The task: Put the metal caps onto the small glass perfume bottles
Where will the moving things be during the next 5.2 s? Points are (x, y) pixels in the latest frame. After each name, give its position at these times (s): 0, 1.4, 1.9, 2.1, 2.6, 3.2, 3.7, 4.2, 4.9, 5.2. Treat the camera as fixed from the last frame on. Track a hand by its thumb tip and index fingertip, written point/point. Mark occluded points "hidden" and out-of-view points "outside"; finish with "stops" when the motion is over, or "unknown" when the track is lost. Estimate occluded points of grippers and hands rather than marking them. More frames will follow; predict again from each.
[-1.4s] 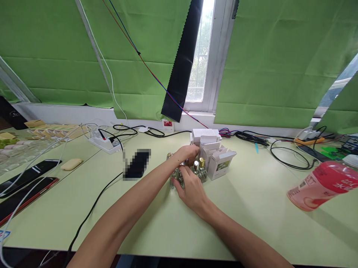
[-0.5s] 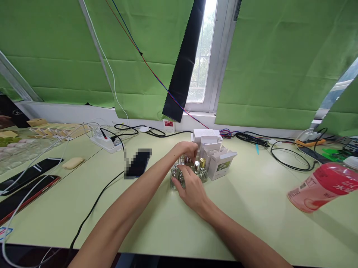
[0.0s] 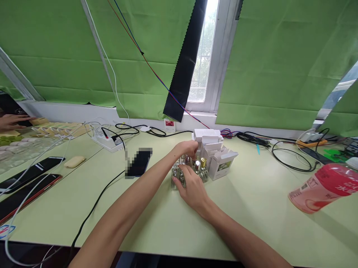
left hand: (194, 160)/(194, 157) (189, 162)/(194, 163) (191, 161)/(193, 164) (192, 161)/(194, 164) (191, 160)/(195, 162) (190, 162)/(195, 164) (192, 163)/(194, 165) (192, 162)/(194, 164) (195, 160)/(197, 160) (195, 153)/(195, 153)

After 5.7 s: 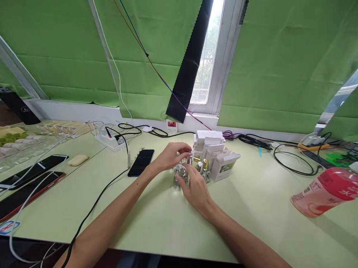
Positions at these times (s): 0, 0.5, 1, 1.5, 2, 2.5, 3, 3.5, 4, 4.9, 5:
small silver metal cap: (190, 154) (186, 161) (187, 163) (188, 163) (187, 163) (188, 162) (188, 163) (186, 165) stops
left hand: (191, 153)/(192, 154) (186, 161)/(186, 160) (187, 164)/(187, 162) (181, 159)/(180, 160) (179, 156)/(183, 156) (182, 160)/(185, 163) (189, 180)/(188, 169) (189, 179)/(187, 171) (189, 179)/(190, 169) stops
right hand: (180, 176)/(181, 165) (188, 170)/(187, 162) (191, 169)/(188, 163) (192, 168)/(186, 164) (192, 168)/(184, 164) (193, 167)/(186, 161) (192, 167)/(186, 161) (190, 168)/(184, 167) stops

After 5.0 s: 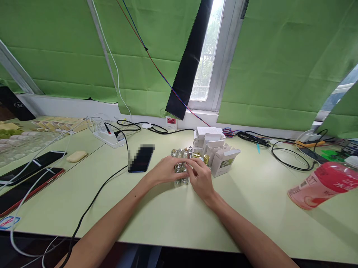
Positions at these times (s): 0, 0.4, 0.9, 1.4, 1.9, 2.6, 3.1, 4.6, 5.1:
left hand: (188, 173)/(192, 164) (188, 173)/(191, 166) (188, 173)/(190, 169) (188, 173)/(190, 168) (188, 173)/(191, 168) (188, 173)/(189, 169) (186, 173)/(191, 167) (187, 173)/(188, 170) (188, 173)/(186, 171)
right hand: (189, 164)/(182, 162) (188, 165)/(182, 162) (187, 166)/(182, 163) (188, 165)/(182, 162) (187, 166)/(182, 162) (187, 166)/(182, 165) (187, 164)/(184, 165) (187, 165)/(182, 165) (187, 164)/(185, 170)

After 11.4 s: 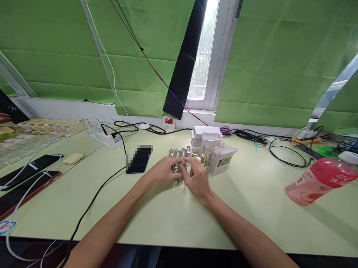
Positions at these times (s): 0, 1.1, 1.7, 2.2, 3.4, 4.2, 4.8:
right hand: (184, 166)/(181, 161) (185, 165)/(182, 169) (185, 164)/(183, 169) (184, 164)/(183, 169) (184, 165)/(181, 165) stops

